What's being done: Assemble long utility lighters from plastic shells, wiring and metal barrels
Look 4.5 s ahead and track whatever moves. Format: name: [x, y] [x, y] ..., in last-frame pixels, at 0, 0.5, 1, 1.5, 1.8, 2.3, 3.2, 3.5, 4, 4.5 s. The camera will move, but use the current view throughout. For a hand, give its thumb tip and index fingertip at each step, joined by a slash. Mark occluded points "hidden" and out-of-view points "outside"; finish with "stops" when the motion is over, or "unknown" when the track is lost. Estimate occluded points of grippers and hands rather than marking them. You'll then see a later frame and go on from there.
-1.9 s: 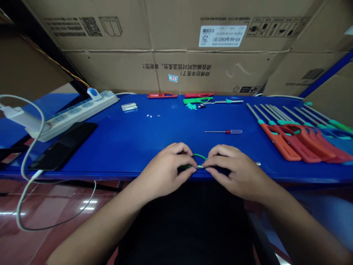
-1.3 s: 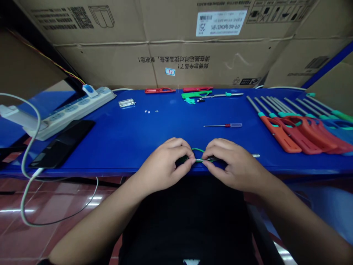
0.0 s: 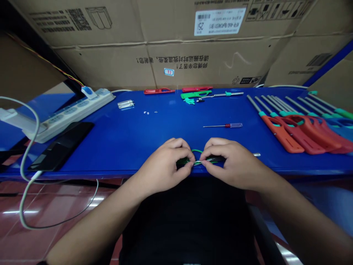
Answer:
right hand: [205, 161]/[201, 164] [207, 163]/[202, 166] [208, 166]/[204, 167] [215, 164]/[210, 164] [214, 162]/[212, 164] [213, 165]/[210, 168] [211, 164]/[209, 166] [211, 164]/[207, 166] [209, 165]/[204, 167] [207, 165]/[202, 168]

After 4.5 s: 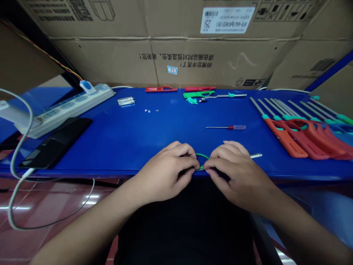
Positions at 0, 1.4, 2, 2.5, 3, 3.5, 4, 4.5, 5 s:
left hand: [193, 169]/[202, 170] [198, 169]/[200, 172] [197, 168]/[198, 170] [195, 167]/[197, 170] [192, 167]/[195, 170] [190, 169]/[192, 171] [189, 170]/[192, 172] [185, 164]/[188, 167] [185, 167]/[187, 164]
right hand: [210, 167]/[205, 170] [226, 164]/[218, 166] [224, 162]/[212, 161] [222, 163]/[215, 165] [228, 167]/[208, 168] [215, 168]/[206, 170] [215, 168]/[206, 170] [217, 167]/[205, 168] [216, 164]/[203, 165]

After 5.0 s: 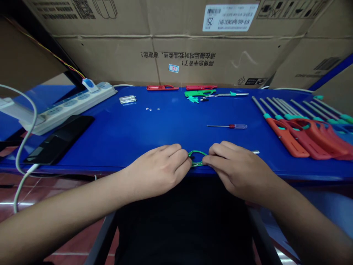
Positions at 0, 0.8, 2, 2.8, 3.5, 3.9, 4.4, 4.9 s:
green lighter shell with metal barrel: [198, 159] [196, 158] [193, 158] [190, 159] [190, 160] [193, 160] stops
left hand: [186, 165]/[188, 162] [182, 167]/[186, 165] [182, 164]/[183, 164] [179, 167]/[183, 166] [178, 167]/[186, 167] [180, 166]/[186, 166] [179, 167]/[186, 166] [195, 169]/[198, 149]
right hand: [217, 163]/[203, 163] [212, 163]/[195, 164] [203, 164]/[199, 168] [198, 166]/[192, 169] [200, 166]/[196, 168] [207, 167]/[202, 168] [214, 153]/[206, 151] [194, 104]/[194, 101]

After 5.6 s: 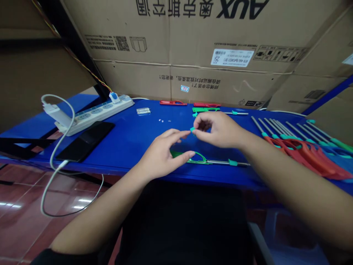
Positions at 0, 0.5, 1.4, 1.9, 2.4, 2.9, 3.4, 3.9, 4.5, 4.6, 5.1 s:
teal plastic trigger: [192, 130] [196, 144] [197, 160] [195, 161] [195, 162] stops
left hand: [196, 156]/[195, 135] [192, 150]/[199, 140] [187, 167]/[191, 158] [185, 167]/[190, 158] [183, 167]/[192, 167] [183, 168]/[193, 169] [184, 168]/[194, 171] [184, 169]/[193, 170] [183, 168]/[193, 168] [183, 168]/[193, 168] [185, 169]/[194, 161]
right hand: [195, 131]/[195, 131] [203, 150]/[197, 150] [203, 160]/[202, 163] [199, 162]/[200, 167] [200, 164]/[201, 168] [201, 163]/[205, 171] [200, 165]/[206, 173] [200, 165]/[201, 168] [204, 166]/[199, 170] [202, 165]/[200, 172] [200, 165]/[194, 169]

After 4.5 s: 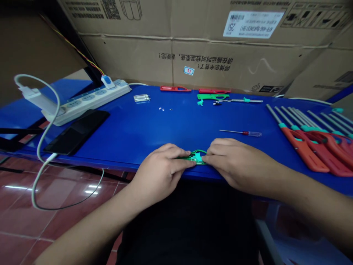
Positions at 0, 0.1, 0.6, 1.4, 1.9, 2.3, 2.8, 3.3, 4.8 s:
clear fuel tank: [142, 99] [142, 99] [142, 99] [142, 99] [142, 99] [142, 99] [142, 99] [145, 103] [198, 118]
small white valve part: [163, 110] [163, 110] [163, 110] [163, 110] [163, 110] [163, 110] [163, 110] hidden [208, 114]
left hand: [186, 164]/[198, 163] [187, 164]/[198, 164] [189, 165]/[199, 155] [189, 163]/[200, 160] [188, 164]/[196, 144] [146, 112]/[148, 111] [144, 101]/[141, 97] [145, 107]/[144, 105] [198, 123]/[205, 116]
right hand: [210, 162]/[204, 166] [208, 160]/[206, 168] [207, 161]/[198, 164] [206, 167]/[201, 163] [208, 163]/[204, 154] [222, 147]/[217, 138] [175, 114]/[173, 116] [168, 120]/[169, 118] [212, 113]/[210, 117]

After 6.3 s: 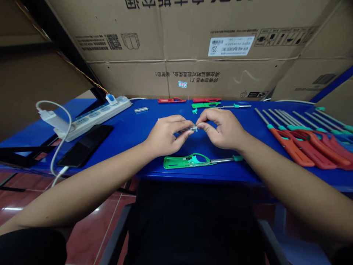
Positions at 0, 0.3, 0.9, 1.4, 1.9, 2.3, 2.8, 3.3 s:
clear fuel tank: [191, 129] [192, 131] [191, 133] [190, 132] [189, 133] [189, 132] [174, 159] [178, 162]
left hand: [193, 133]/[196, 129] [194, 135]/[198, 131] [194, 137]/[200, 134] [191, 132]/[199, 132] [188, 131]/[196, 132] [188, 131]/[197, 131] [176, 163]/[181, 156] [179, 167]/[186, 160]
right hand: [200, 125]/[201, 129] [200, 128]/[201, 130] [199, 128]/[200, 131] [202, 133]/[199, 134] [200, 135]/[199, 139] [200, 134]/[198, 137] [192, 168]/[190, 164] [191, 166]/[189, 166]

